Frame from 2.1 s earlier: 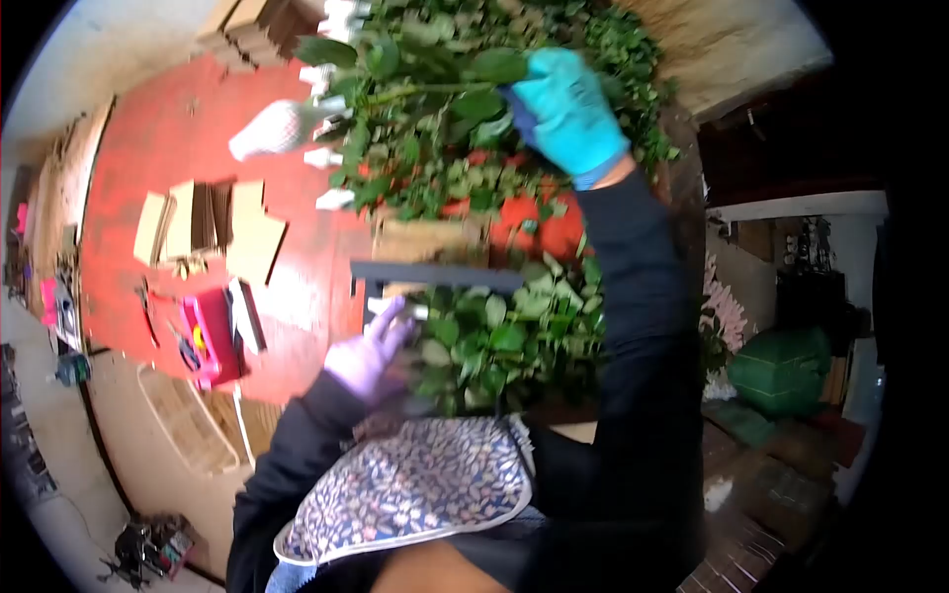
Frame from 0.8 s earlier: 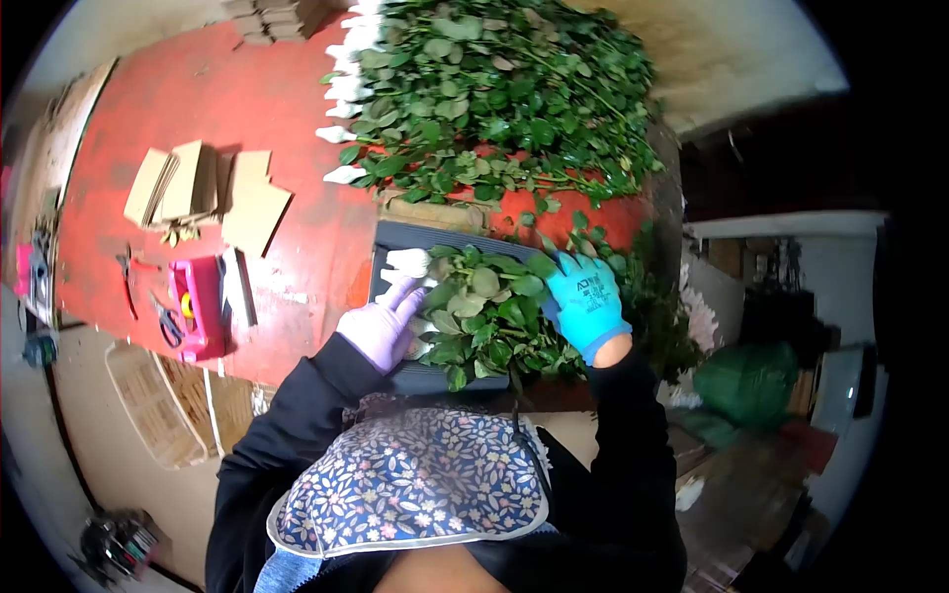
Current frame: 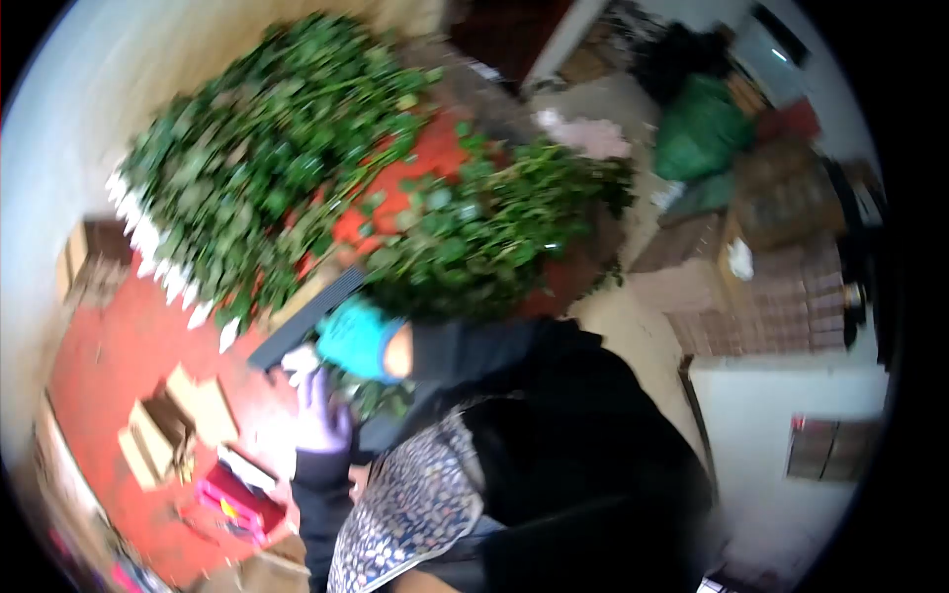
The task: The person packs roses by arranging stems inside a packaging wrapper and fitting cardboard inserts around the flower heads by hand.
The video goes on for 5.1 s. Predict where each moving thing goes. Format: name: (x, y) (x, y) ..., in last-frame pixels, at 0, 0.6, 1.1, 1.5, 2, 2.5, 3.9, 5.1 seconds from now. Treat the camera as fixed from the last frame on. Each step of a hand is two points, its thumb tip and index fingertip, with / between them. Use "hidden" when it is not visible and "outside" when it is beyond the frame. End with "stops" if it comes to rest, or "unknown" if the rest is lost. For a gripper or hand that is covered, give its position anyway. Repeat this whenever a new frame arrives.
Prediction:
pale pink rose with leafy stem: (378, 304) (362, 329) (358, 317) (367, 304) (362, 300) (360, 300) (352, 311) (355, 312)
white mesh bud sleeve: (301, 360) (321, 374) (302, 356) hidden hidden hidden (274, 439) hidden
white mesh bud sleeve: (291, 381) (291, 381) (291, 381) (291, 381) (291, 381) (291, 381) (291, 381) (305, 366)
left hand: (338, 405)/(319, 369) (337, 405)/(323, 373) (334, 407)/(318, 377) (318, 355)/(316, 349) (320, 350)/(314, 344) (322, 350)/(317, 343) (279, 426)/(270, 427) (305, 380)/(297, 380)
right hand: (340, 345)/(343, 340) (353, 359)/(338, 358) (345, 342)/(339, 334) (350, 339)/(345, 333) (351, 340)/(347, 336) (351, 339)/(347, 335) (345, 345)/(327, 332) (338, 340)/(325, 335)

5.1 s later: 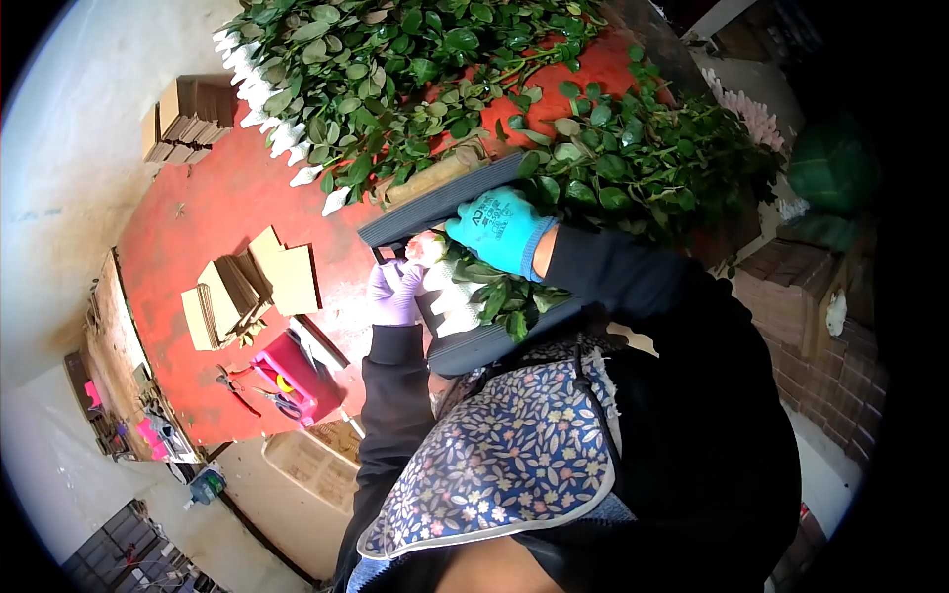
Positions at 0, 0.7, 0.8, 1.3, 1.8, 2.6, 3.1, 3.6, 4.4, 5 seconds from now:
white mesh bud sleeve: (423, 252) (418, 254) (416, 256) (417, 255) (415, 256) (371, 297) hidden hidden hidden hidden
white mesh bud sleeve: (437, 279) (437, 279) (437, 279) (437, 279) (437, 279) (437, 279) (437, 279) (431, 280) (422, 281) (374, 295)
left hand: (415, 268)/(405, 266) (406, 267)/(402, 280) (398, 270)/(398, 282) (409, 269)/(402, 266) (402, 276)/(397, 270) (354, 320)/(347, 299) (400, 319)/(395, 313) (458, 273)/(450, 258) (423, 297)/(414, 273) (372, 317)/(369, 322)
right hand: (467, 233)/(452, 223) (472, 234)/(455, 226) (474, 237)/(457, 227) (476, 241)/(461, 229) (472, 232)/(463, 228) (474, 238)/(464, 223) (487, 285)/(468, 267) (498, 267)/(492, 256) (489, 246)/(488, 244) (491, 246)/(485, 238)

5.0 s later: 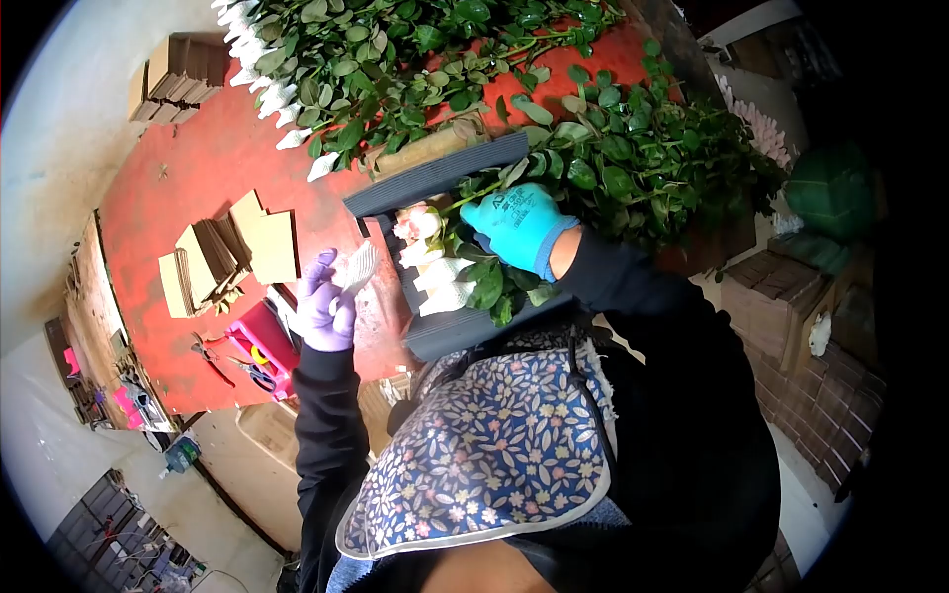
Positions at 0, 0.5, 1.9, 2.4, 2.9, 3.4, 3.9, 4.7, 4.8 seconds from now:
white mesh bud sleeve: (439, 276) (440, 277) (444, 279) (439, 270) (367, 316) hidden hidden hidden hidden
left hand: (352, 292)/(350, 297) (413, 283)/(429, 277) (427, 299)/(413, 281) (416, 296)/(409, 292) (349, 343)/(343, 351) (361, 370)/(355, 371) (464, 291)/(451, 283) (421, 321)/(416, 309) (427, 320)/(420, 302)
right hand: (483, 226)/(478, 217) (492, 265)/(487, 244) (506, 256)/(492, 246) (503, 255)/(488, 245) (497, 249)/(483, 243) (488, 282)/(457, 260) (506, 273)/(492, 252) (504, 273)/(497, 268) (502, 274)/(493, 267)

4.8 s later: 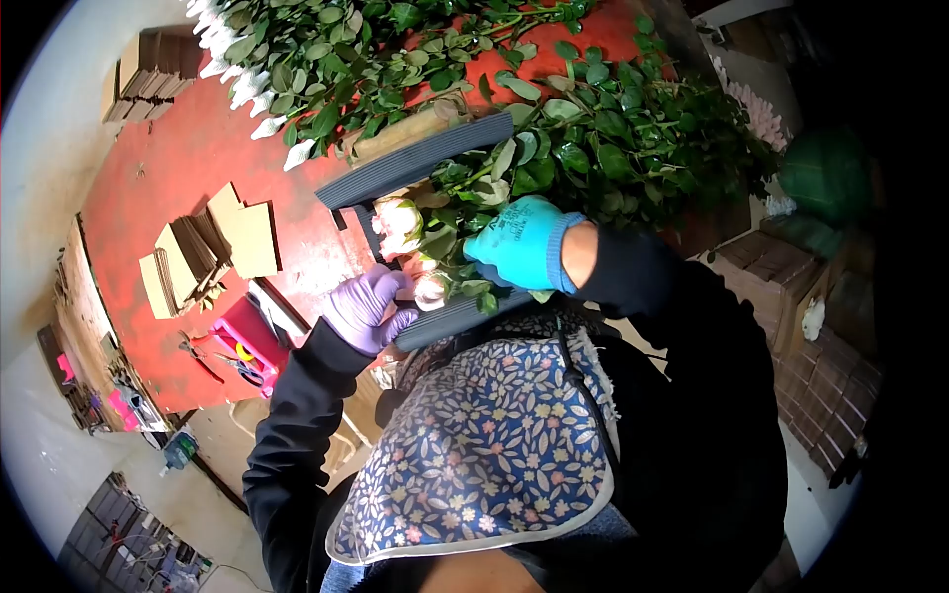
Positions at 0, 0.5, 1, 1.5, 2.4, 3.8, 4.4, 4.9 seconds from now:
pale pink rose with leafy stem: (477, 175) (477, 175) (477, 175) (477, 175) (477, 175) (496, 179) (489, 189) (487, 188)
left hand: (413, 314)/(405, 296) (389, 301)/(391, 301) (336, 377)/(330, 369) (442, 336)/(441, 302) (439, 333)/(437, 303) (434, 291)/(427, 265) (430, 291)/(430, 256) (433, 293)/(434, 259)
right hand: (492, 263)/(482, 256) (471, 277)/(471, 271) (470, 273)/(470, 271) (469, 275)/(467, 270) (458, 260)/(455, 253) (463, 228)/(464, 224) (455, 228)/(453, 216) (476, 232)/(472, 216)

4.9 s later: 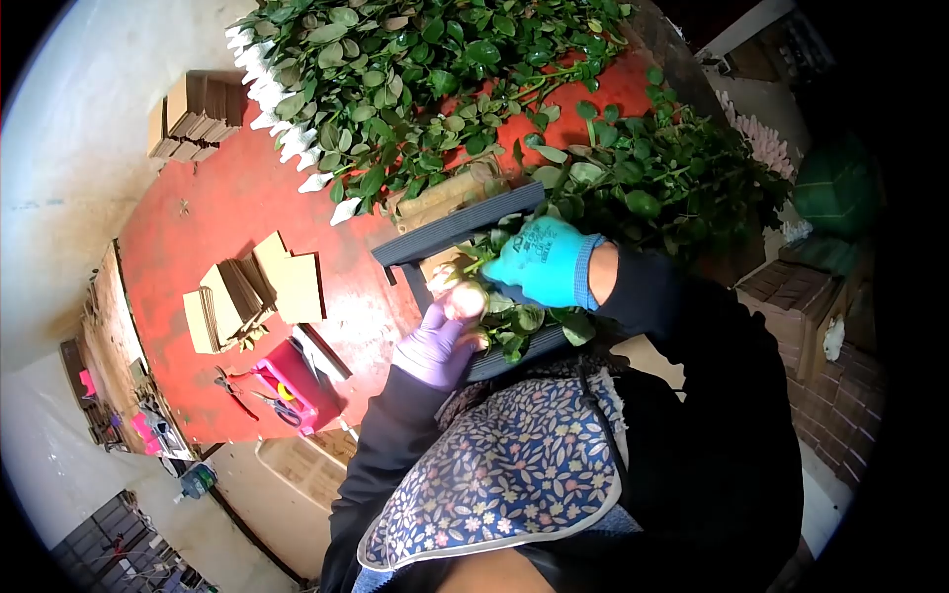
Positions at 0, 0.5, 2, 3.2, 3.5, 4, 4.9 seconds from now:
pale pink rose with leafy stem: (519, 249) (515, 247) (515, 256) (507, 232) stops
left hand: (472, 343)/(473, 313) (469, 345)/(471, 317) (445, 326)/(444, 281) (467, 337)/(457, 295) (464, 336)/(458, 297) (439, 302)/(446, 287) (351, 327)/(361, 304)
right hand: (510, 288)/(506, 274) (489, 277)/(493, 264) (470, 271)/(449, 260) (466, 258)/(449, 246) (473, 256)/(455, 245) (463, 270)/(444, 251) (461, 272)/(451, 246)

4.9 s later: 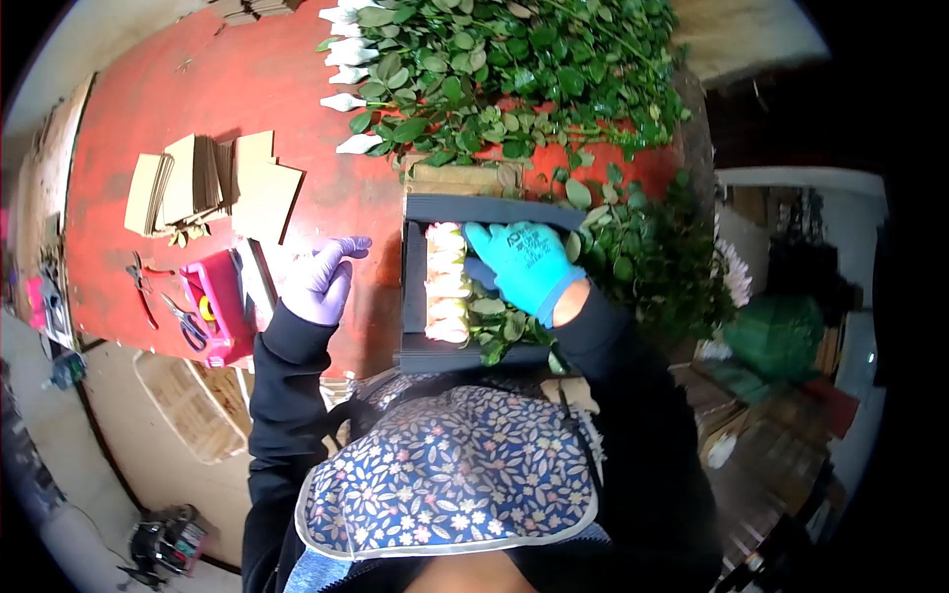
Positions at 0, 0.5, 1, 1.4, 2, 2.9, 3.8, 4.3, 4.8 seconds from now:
brown cardboard insert: (268, 202) (268, 202) (268, 202) (268, 202) (268, 202) (268, 202) (270, 200) (258, 177) (461, 273)
left hand: (337, 268)/(361, 248) (346, 268)/(359, 247) (359, 288)/(376, 275) (456, 321)/(462, 294) (451, 326)/(457, 302) (457, 324)/(462, 274) (281, 230)/(260, 206) (254, 197)/(255, 188) (421, 281)/(409, 280)
right hand: (475, 261)/(475, 231) (482, 256)/(484, 242) (501, 285)/(502, 279) (490, 275)/(488, 265) (474, 265)/(483, 261) (489, 247)/(489, 239) (543, 247)/(541, 218) (544, 266)/(544, 223) (482, 251)/(471, 256)

